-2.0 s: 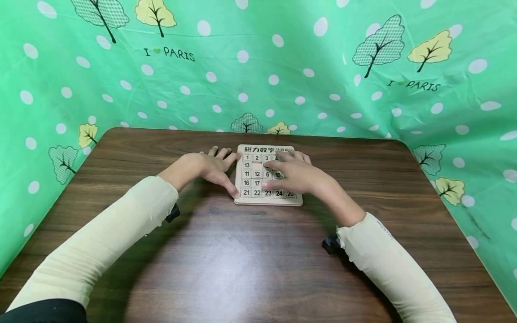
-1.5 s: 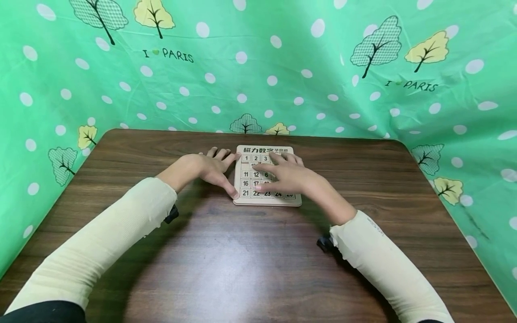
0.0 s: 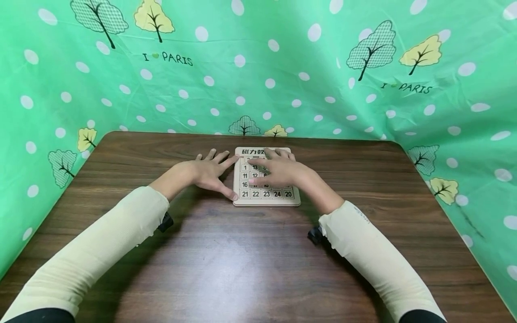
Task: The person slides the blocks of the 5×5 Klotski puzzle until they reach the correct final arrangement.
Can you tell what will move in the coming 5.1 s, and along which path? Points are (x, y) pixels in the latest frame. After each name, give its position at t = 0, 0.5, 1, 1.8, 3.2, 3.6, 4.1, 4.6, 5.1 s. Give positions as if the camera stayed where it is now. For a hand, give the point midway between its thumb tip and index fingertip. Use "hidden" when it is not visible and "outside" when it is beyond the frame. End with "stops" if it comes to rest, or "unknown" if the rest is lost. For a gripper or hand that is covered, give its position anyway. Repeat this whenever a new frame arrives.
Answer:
left hand: (246, 175) (250, 171) (255, 161) (257, 166) (256, 167) (256, 169) (253, 176) (253, 176) unknown
right hand: (256, 171) (264, 167) (270, 167) (271, 167) (272, 170) (288, 166) (293, 169) (284, 170) (289, 172)

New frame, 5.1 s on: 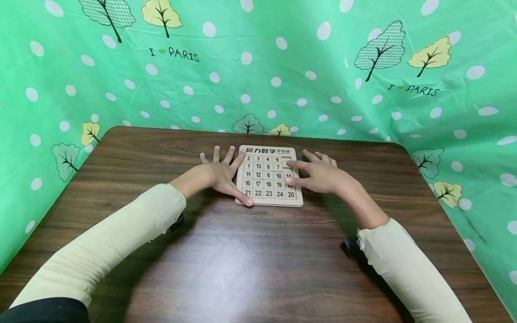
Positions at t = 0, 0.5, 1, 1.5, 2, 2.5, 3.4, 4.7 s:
wooden number 7 tile: (278, 168) (278, 168) (279, 167) (287, 167) hidden hidden (288, 167) hidden
right hand: (293, 171) (286, 178) (289, 176) (294, 176) (285, 168) (282, 172) (281, 168) (257, 168)

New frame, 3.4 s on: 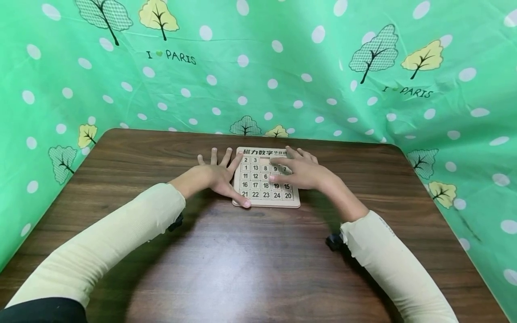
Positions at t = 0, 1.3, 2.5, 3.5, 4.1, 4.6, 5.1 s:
wooden number 2 tile: (246, 160) (246, 160) (256, 160) stops
right hand: (278, 169) (254, 170) (255, 172) (262, 178) (268, 181) (265, 181) (277, 188)

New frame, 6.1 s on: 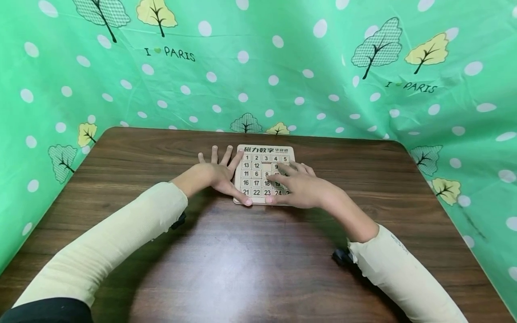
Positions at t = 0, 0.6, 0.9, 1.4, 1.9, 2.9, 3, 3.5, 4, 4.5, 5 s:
wooden number 6 tile: (257, 174) (257, 174) (257, 173) (256, 166) (257, 165) (257, 165) (257, 165) (256, 165) (247, 165) stops
right hand: (274, 188) (272, 175) (266, 183) (262, 178) unknown

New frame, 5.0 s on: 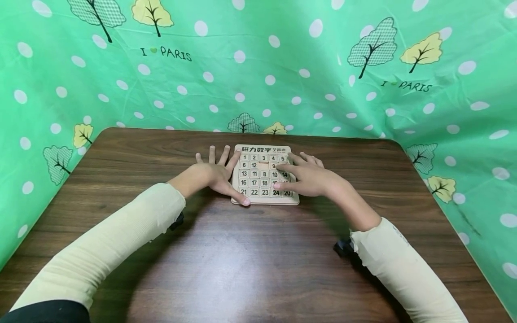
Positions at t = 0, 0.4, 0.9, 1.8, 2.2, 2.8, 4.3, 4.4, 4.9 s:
wooden number 9 tile: (274, 166) (264, 166) (264, 166) (264, 166) (264, 166) (264, 166) (264, 172) stops
right hand: (283, 176) (272, 177) (292, 177) (291, 187) (287, 180) (292, 186) (271, 183) (271, 187) (284, 179)

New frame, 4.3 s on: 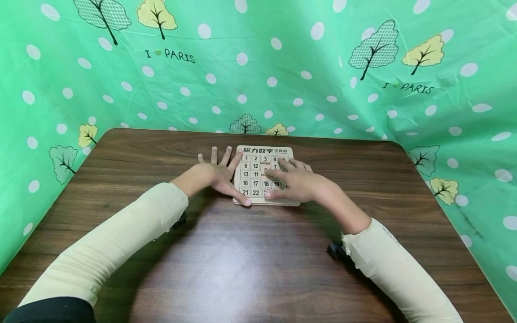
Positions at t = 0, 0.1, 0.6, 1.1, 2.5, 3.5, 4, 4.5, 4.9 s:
wooden number 7 tile: (275, 167) (275, 167) (276, 167) hidden (265, 166) (265, 166) (265, 166) (265, 167) (256, 167)
right hand: (272, 184) (273, 187) (286, 180) unknown

